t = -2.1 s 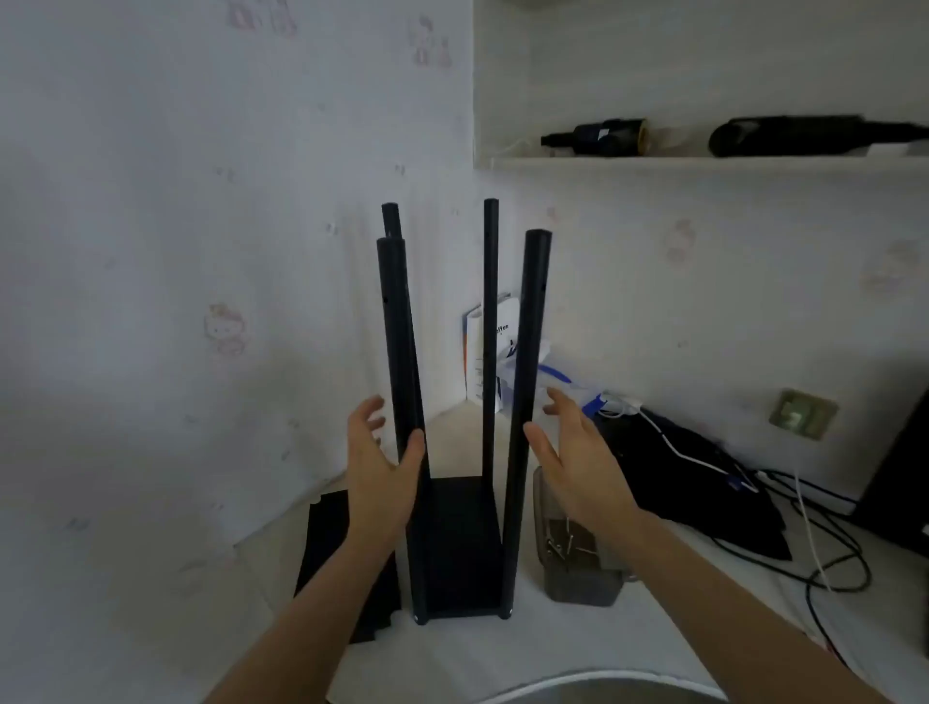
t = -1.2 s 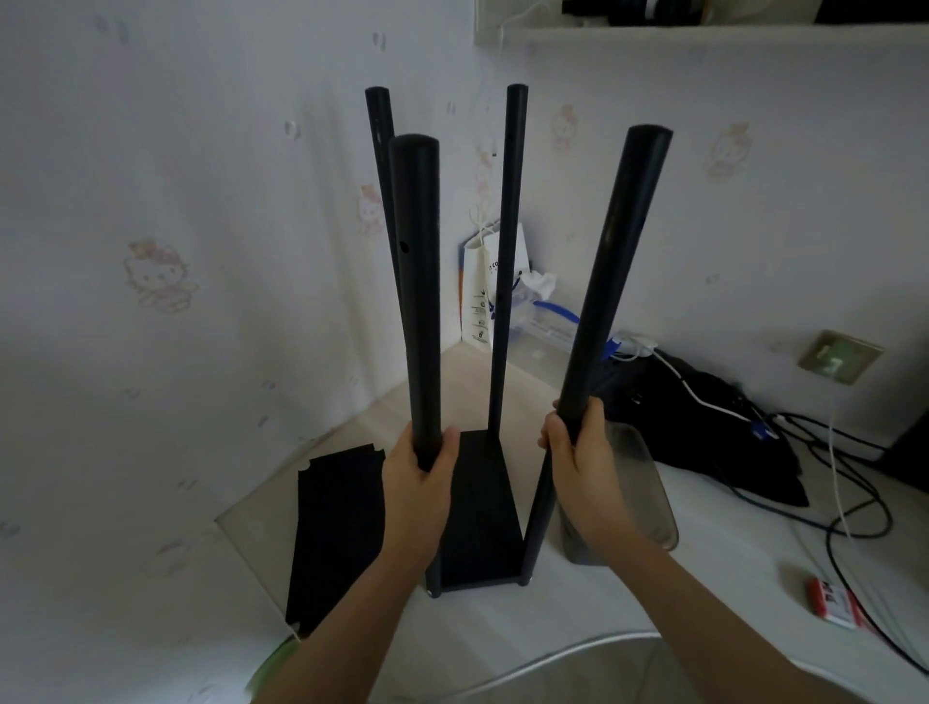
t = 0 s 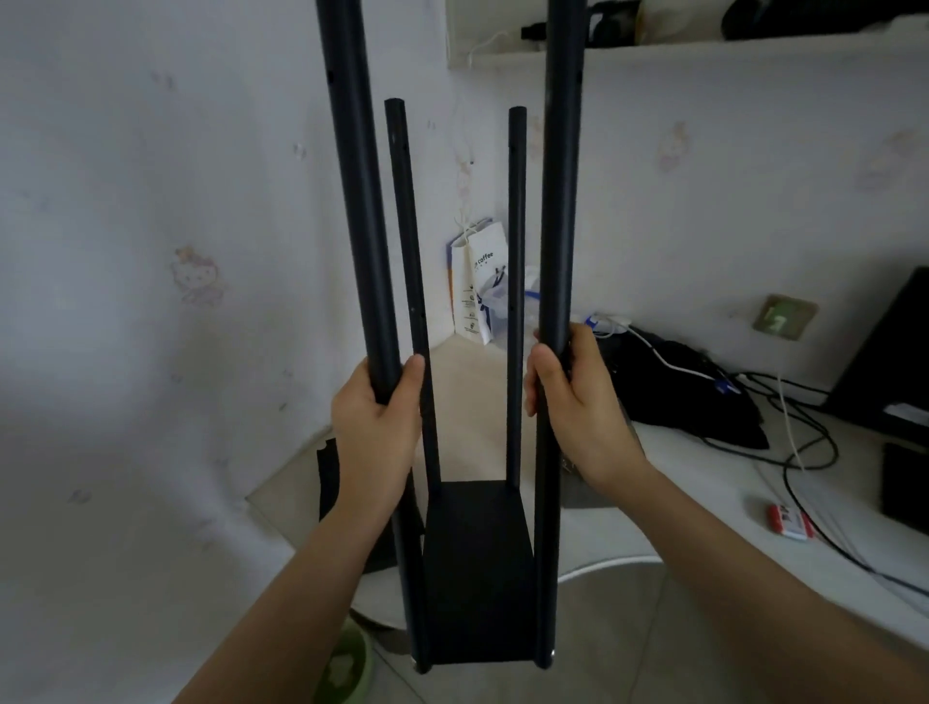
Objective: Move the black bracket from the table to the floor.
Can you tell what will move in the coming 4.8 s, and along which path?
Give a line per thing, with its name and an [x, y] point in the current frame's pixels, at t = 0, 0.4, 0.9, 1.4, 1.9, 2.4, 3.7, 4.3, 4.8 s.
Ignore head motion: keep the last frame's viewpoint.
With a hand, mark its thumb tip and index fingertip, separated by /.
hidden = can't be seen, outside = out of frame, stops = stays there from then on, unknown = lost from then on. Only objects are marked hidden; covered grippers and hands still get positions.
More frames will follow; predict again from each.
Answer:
black four-post bracket: [478, 537] outside outside outside hidden hidden outside outside outside
left hand: [414, 359]/[408, 383] [416, 449]/[394, 504] outside unknown
right hand: [537, 342]/[532, 336] [572, 458]/[565, 459] outside unknown

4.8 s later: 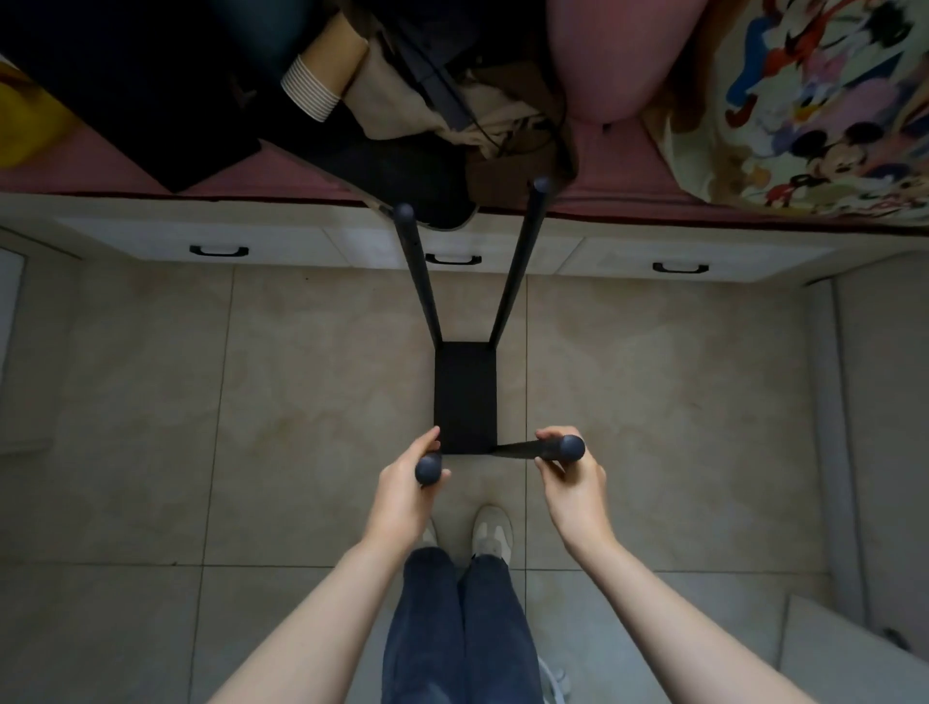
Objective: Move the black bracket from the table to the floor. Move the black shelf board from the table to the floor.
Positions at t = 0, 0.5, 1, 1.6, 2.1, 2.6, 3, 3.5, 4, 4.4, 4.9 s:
black four-post bracket: [466, 392] [465, 399] [446, 393] stops
left hand: [438, 473]/[434, 431] [441, 529]/[435, 491] [397, 574]/[408, 524] outside outside outside unknown
right hand: [542, 462]/[538, 443] [541, 515]/[533, 494] [572, 540]/[559, 500] [378, 640]/[382, 625] outside outside outside unknown

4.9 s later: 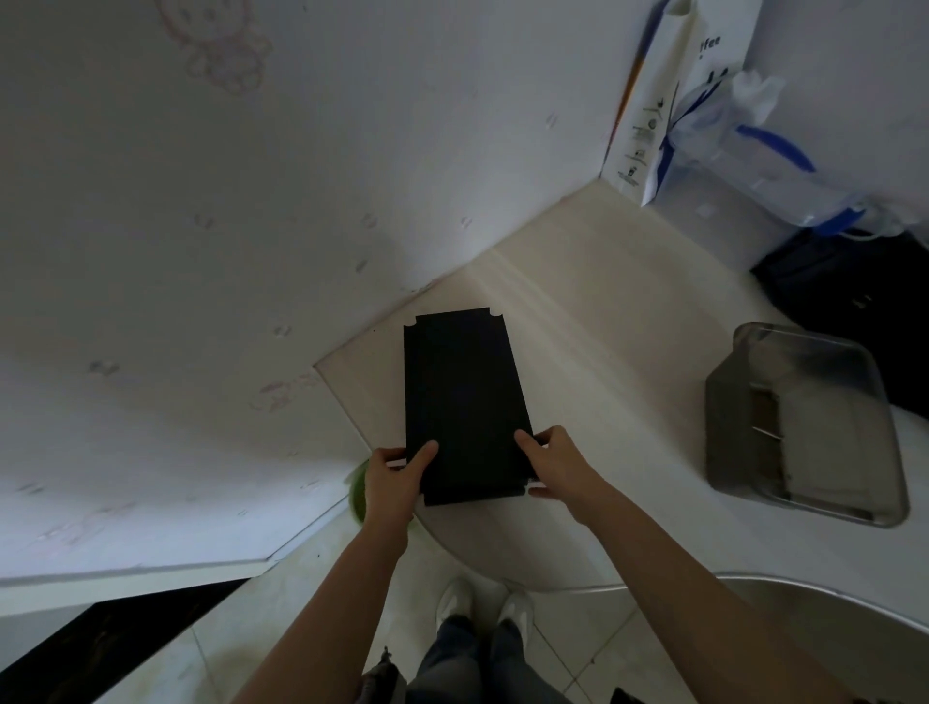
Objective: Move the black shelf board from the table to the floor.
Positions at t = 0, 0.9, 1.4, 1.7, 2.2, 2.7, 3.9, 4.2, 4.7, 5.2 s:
stack of black shelf boards: [466, 405] [590, 392] [682, 494] [743, 646] outside outside outside outside outside outside
left hand: [436, 444]/[410, 452] [550, 459]/[524, 419] [589, 546]/[600, 498] [623, 677]/[651, 626] outside outside outside outside outside outside
right hand: [516, 431]/[530, 443] [654, 472]/[670, 476] [698, 644]/[717, 652] outside outside outside outside outside outside outside

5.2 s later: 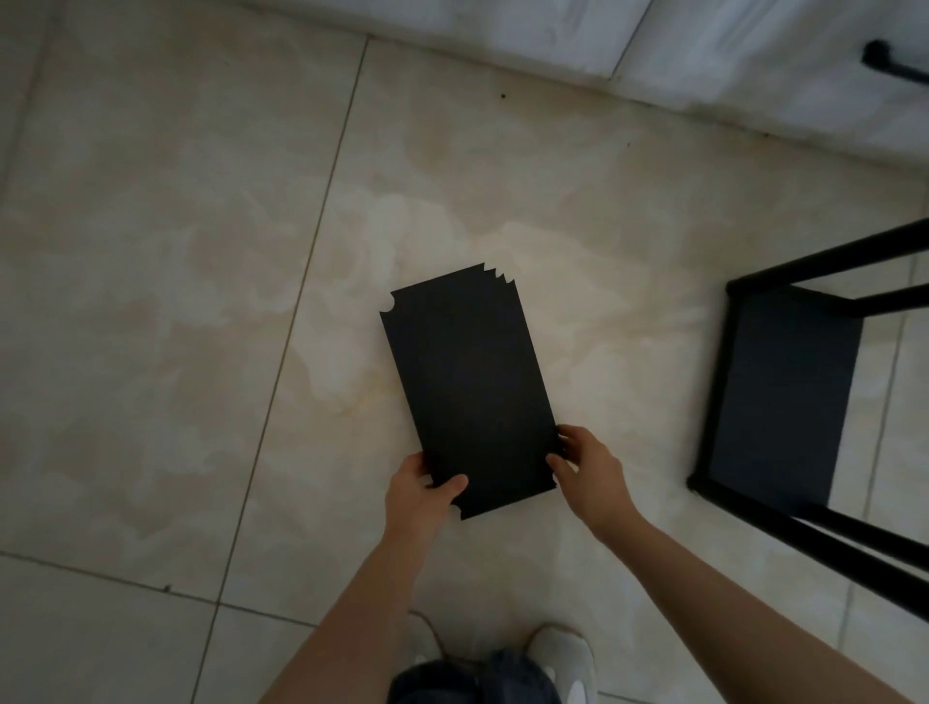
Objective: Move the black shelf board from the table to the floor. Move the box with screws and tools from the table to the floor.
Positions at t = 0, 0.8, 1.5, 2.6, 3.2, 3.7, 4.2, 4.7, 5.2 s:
left hand: [461, 477]/[433, 455] outside/[302, 597] unknown
right hand: [551, 456]/[559, 429] [560, 615]/[575, 519] unknown

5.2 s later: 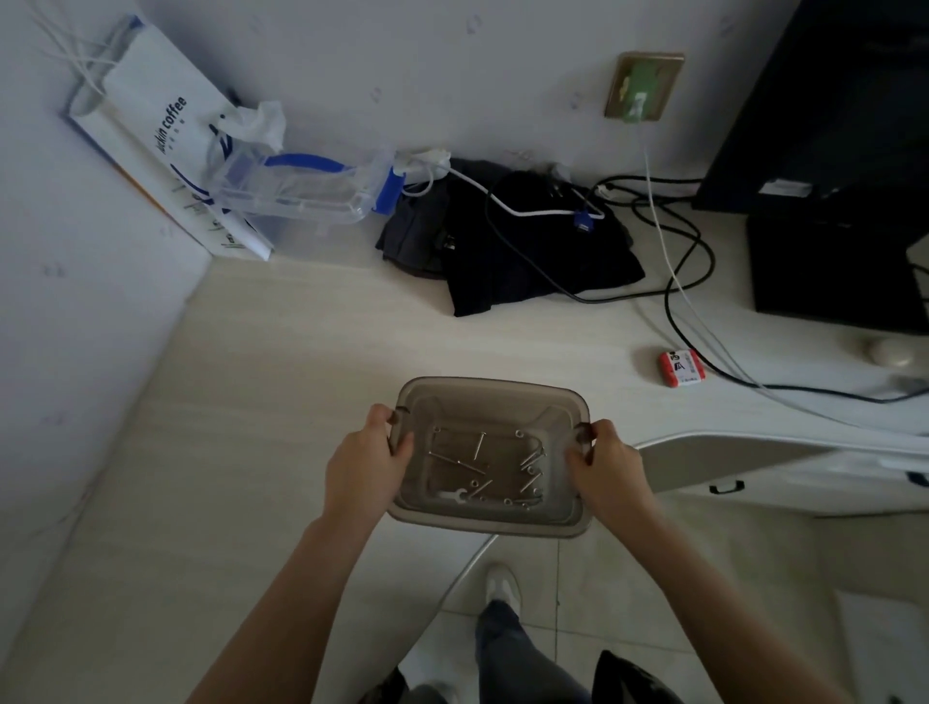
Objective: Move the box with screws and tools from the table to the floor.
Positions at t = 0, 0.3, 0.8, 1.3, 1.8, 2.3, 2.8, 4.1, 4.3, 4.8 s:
translucent box of screws and tools: [491, 457] [504, 502] outside outside outside outside outside hidden outside outside
left hand: [406, 429]/[391, 421] [408, 486]/[395, 467] [422, 693]/[421, 661] outside outside outside outside outside outside outside
right hand: [574, 442]/[583, 441] [599, 500]/[604, 500] outside outside outside unknown

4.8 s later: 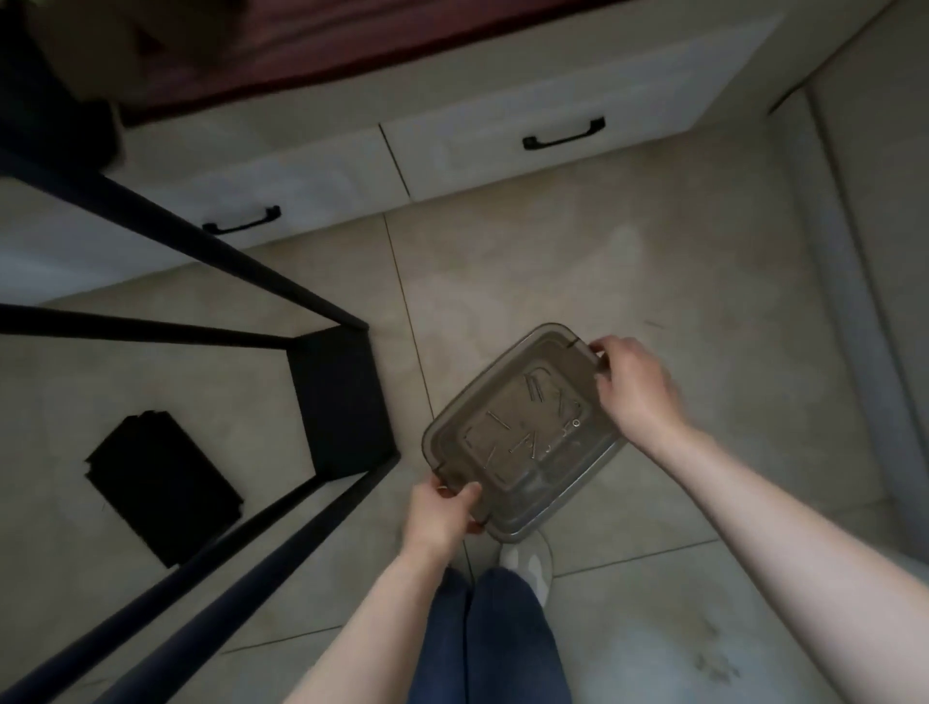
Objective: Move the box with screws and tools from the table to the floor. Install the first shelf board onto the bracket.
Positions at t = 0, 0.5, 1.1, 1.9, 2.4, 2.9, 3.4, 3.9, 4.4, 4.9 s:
translucent box of screws and tools: [527, 431] [512, 416] [512, 413] [529, 398] [531, 391] [528, 386] [527, 388] [537, 381] stops
left hand: [474, 484]/[471, 476] [491, 471]/[490, 473] [468, 451]/[444, 453] [477, 417]/[477, 406] [482, 412]/[487, 405] [484, 412]/[492, 401] [473, 416]/[471, 391] [402, 504]/[411, 487] [265, 579]/[260, 564] [218, 565]/[206, 528]
right hand: [605, 375]/[593, 345] [566, 367]/[547, 336] [564, 372]/[577, 346] [566, 409]/[572, 401] [567, 408]/[582, 387] [558, 403]/[584, 372] [556, 398]/[597, 367] [454, 440]/[463, 390] [350, 535]/[337, 489] [306, 548]/[282, 550]

